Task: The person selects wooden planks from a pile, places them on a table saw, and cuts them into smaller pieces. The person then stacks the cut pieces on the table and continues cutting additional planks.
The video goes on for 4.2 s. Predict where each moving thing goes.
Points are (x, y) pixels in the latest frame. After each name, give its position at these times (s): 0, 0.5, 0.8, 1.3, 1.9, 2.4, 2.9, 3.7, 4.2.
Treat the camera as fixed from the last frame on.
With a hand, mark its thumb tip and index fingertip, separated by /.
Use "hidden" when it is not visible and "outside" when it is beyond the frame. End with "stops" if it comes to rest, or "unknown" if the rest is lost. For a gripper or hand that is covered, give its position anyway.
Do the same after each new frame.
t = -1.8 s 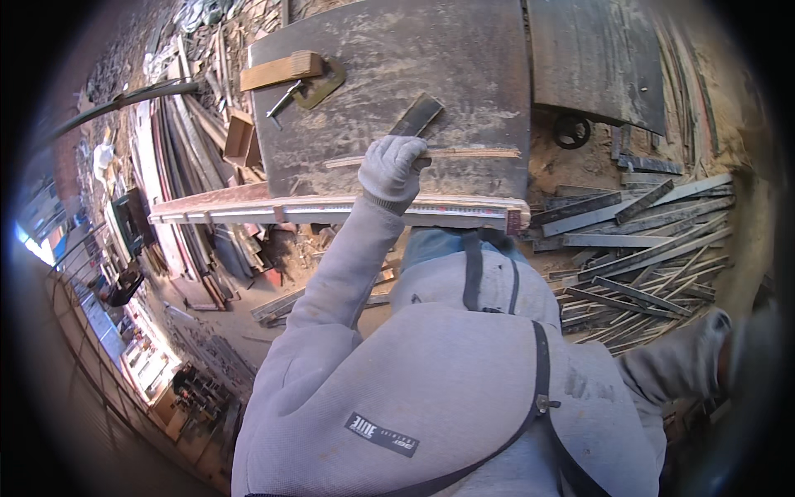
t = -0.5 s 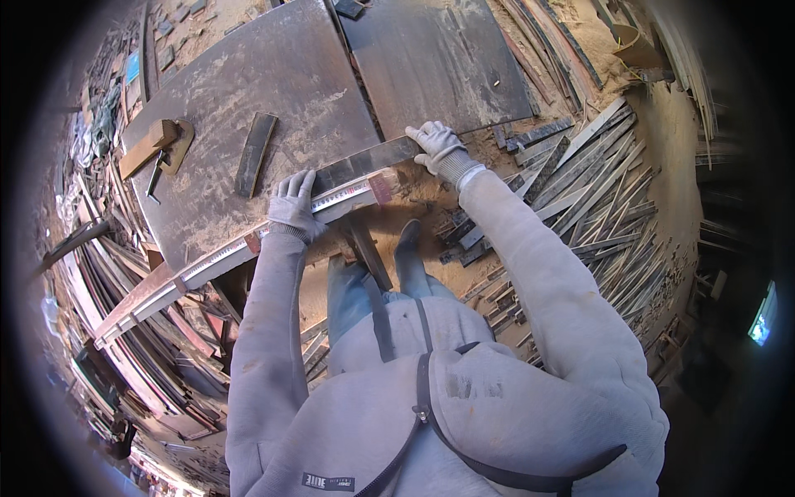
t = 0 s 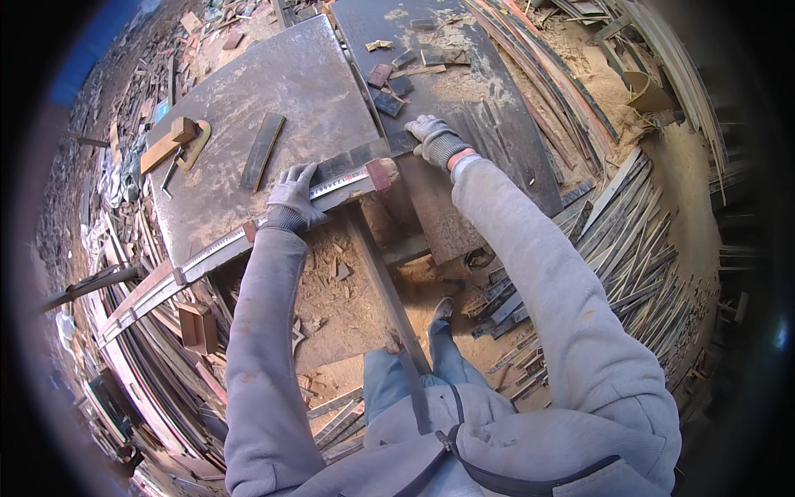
sliding saw table with ruler fence: (267, 137) (263, 132) (255, 128) (261, 120) (263, 136) (264, 141) (274, 137) (274, 137) (275, 158)
short dark plank: (262, 152) (262, 152) (262, 152) (262, 152) (262, 152) (262, 152) (267, 137) (460, 264) hidden
dark plywood plank: (348, 160) (339, 161) (310, 105) (369, 156) (368, 156) (348, 157) (284, 139) (453, 270) hidden
left hand: (323, 212)/(314, 162) (335, 178)/(315, 156) (312, 120)/(319, 124) (367, 203)/(331, 144) (364, 199)/(341, 151) (371, 192)/(341, 149) (293, 153)/(260, 155) (423, 258)/(422, 198) (403, 233)/(390, 191)
right hand: (417, 148)/(410, 130) (452, 92)/(447, 90) (386, 144)/(390, 132) (414, 142)/(411, 123) (424, 152)/(411, 126) (449, 177)/(455, 155) (455, 116)/(451, 115) (474, 263)/(471, 266) (741, 329)/(742, 318)

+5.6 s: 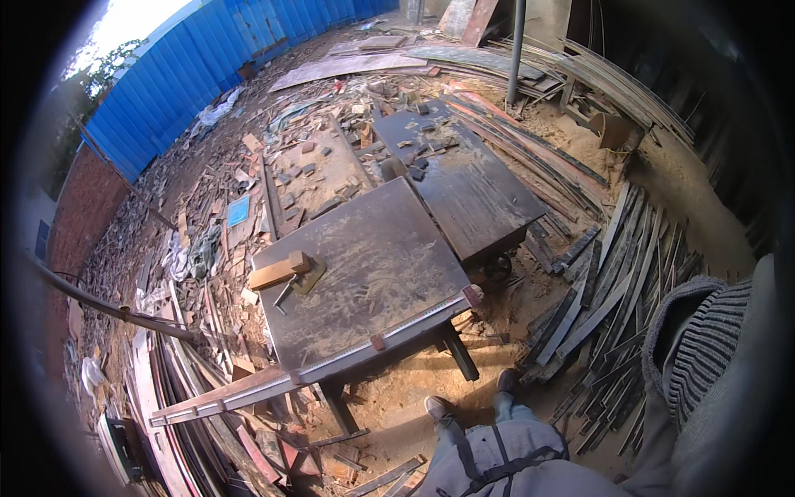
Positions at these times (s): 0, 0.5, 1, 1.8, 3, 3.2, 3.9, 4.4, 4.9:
bundle of long plywood strips: (537, 248) (537, 248) (537, 248) (537, 248) (537, 248) (496, 199) (499, 205) (516, 205) (536, 205)
short reddish-brown plank: hidden hidden hidden (475, 200) (475, 200) (475, 200) (474, 197) (504, 206) (524, 216)
left hand: (148, 473)/(119, 454) outside/(234, 475) (646, 471)/(664, 428) (583, 183)/(573, 174) (523, 264)/(511, 267) (501, 259)/(487, 258) (503, 259)/(494, 261) (515, 251)/(513, 256) (522, 243)/(521, 246)
right hand: (559, 357)/(538, 330) (721, 294)/(712, 259) (778, 290)/(778, 258) (716, 172)/(713, 157) (549, 247)/(550, 245) (535, 253)/(535, 247) (476, 231)/(477, 227) (504, 227)/(503, 226) (521, 241)/(521, 235)

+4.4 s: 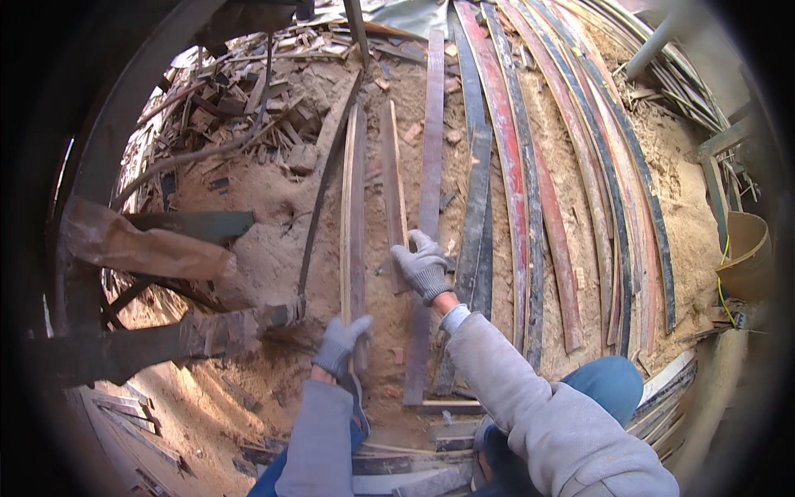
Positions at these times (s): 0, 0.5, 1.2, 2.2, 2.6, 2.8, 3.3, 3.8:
bundle of long plywood strips: (354, 224) (375, 253) (392, 285) (418, 273) (418, 264) (420, 257) (418, 273) (508, 272)
short reddish-brown plank: (394, 196) (406, 276) hidden hidden hidden hidden hidden hidden
long purplish-brown plank: (430, 193) (422, 218) (445, 177) (400, 189) (397, 179) (404, 186) (418, 233) hidden
long dark grey plank: (478, 162) (478, 162) (478, 162) (480, 171) (457, 188) (465, 194) (465, 225) hidden
left hand: (368, 314)/(366, 316) (395, 316)/(398, 314) (404, 371)/(393, 357) (424, 357)/(421, 347) (428, 362)/(419, 346) (434, 366)/(420, 341) (434, 375)/(423, 343) outside/(444, 472)
right hand: (395, 246)/(405, 239) (414, 301)/(435, 288) (434, 323)/(466, 309) (458, 286)/(488, 279) (438, 325)/(434, 303) (436, 319)/(421, 312) (436, 337)/(466, 319) outside/(451, 457)

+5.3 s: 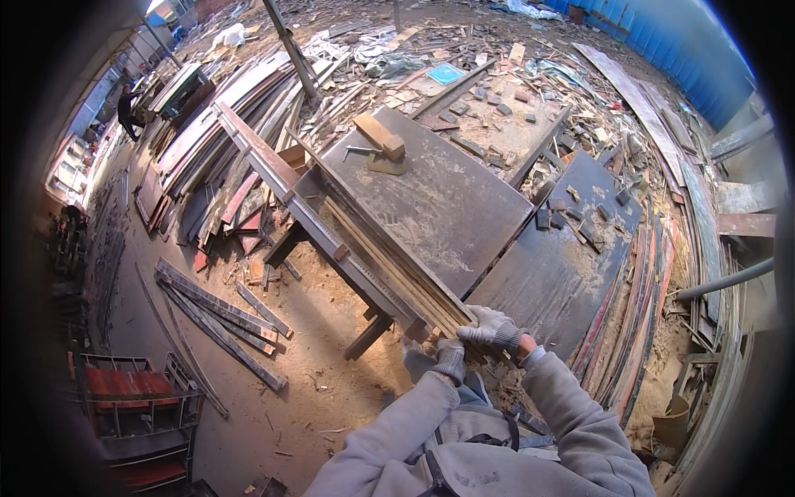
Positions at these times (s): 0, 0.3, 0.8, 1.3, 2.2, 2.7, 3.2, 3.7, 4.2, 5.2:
bundle of long plywood strips: (391, 263) (385, 244) (407, 239) stops
left hand: (462, 325)/(464, 318) (470, 301)/(479, 303) (404, 263)/(415, 221) (392, 256)/(419, 221) (416, 236)/(422, 229) (402, 276)/(435, 234) (413, 266)/(436, 232) (419, 252)/(435, 235) (414, 262)/(432, 238) (401, 269)/(433, 234)
right hand: (457, 333)/(465, 311) (468, 332)/(485, 287) (445, 286)/(463, 255) (488, 319)/(511, 306) (466, 318)/(488, 302) (471, 307)/(490, 303) (469, 295)/(489, 307) (464, 300)/(466, 295) (459, 311)/(467, 322) (471, 307)/(473, 310)

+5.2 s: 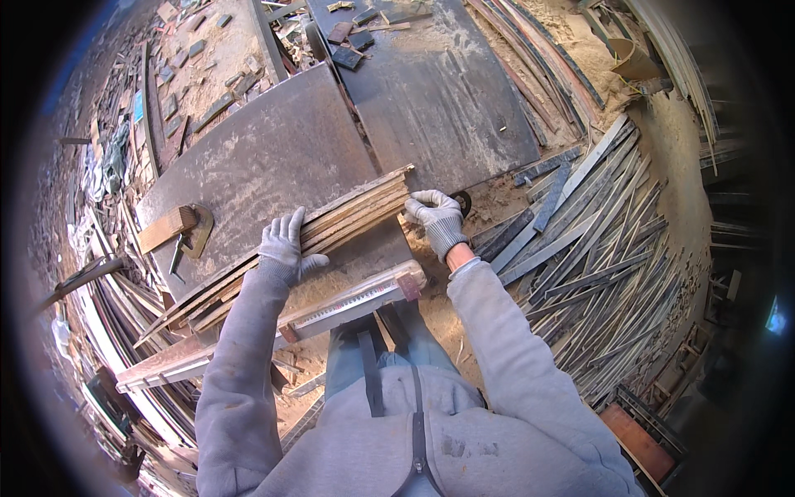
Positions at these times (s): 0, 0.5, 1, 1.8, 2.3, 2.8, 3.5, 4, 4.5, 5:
sliding saw table with ruler fence: (267, 186) (267, 186) (267, 186) (261, 187) (260, 189) (264, 181) (259, 176) stops
bundle of long plywood strips: (292, 251) (287, 249) (283, 255) (294, 246) (291, 242) (291, 239) stops
left hand: (327, 265)/(298, 208) (325, 252)/(303, 210) (335, 261)/(307, 207) (317, 257)/(305, 216) (319, 246)/(297, 206) (316, 244)/(297, 202) (315, 242)/(295, 201) (317, 238)/(294, 199) (312, 234)/(293, 197) (312, 229)/(293, 195)
right hand: (407, 201)/(411, 198) (410, 213)/(412, 202) (421, 201)/(426, 196) (342, 232)/(326, 199) (342, 223)/(330, 196) (344, 226)/(327, 189) (344, 227)/(323, 188) (342, 224)/(323, 187) stops

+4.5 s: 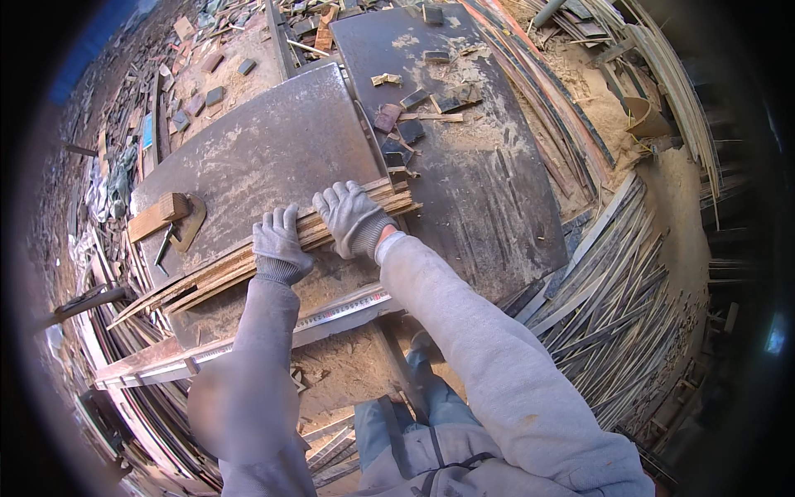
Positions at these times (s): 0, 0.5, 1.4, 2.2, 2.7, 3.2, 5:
sliding saw table with ruler fence: (261, 189) (262, 189) (260, 222) (269, 234) (269, 234) (269, 234) (275, 225)
bundle of long plywood strips: (283, 246) (282, 245) (257, 265) (150, 215) (331, 169) (377, 279) (387, 279)
left hand: (308, 252)/(293, 207) (308, 247)/(294, 204) (326, 254)/(315, 218) (236, 237)/(245, 224) (288, 239)/(266, 185) (361, 299)/(352, 255) (347, 339)/(330, 276)
right hand: (337, 240)/(327, 197) (336, 238)/(327, 196) (358, 235)/(344, 209) (308, 299)/(319, 236) (429, 127)/(393, 82) (477, 254)/(446, 215) (481, 259)/(461, 229)

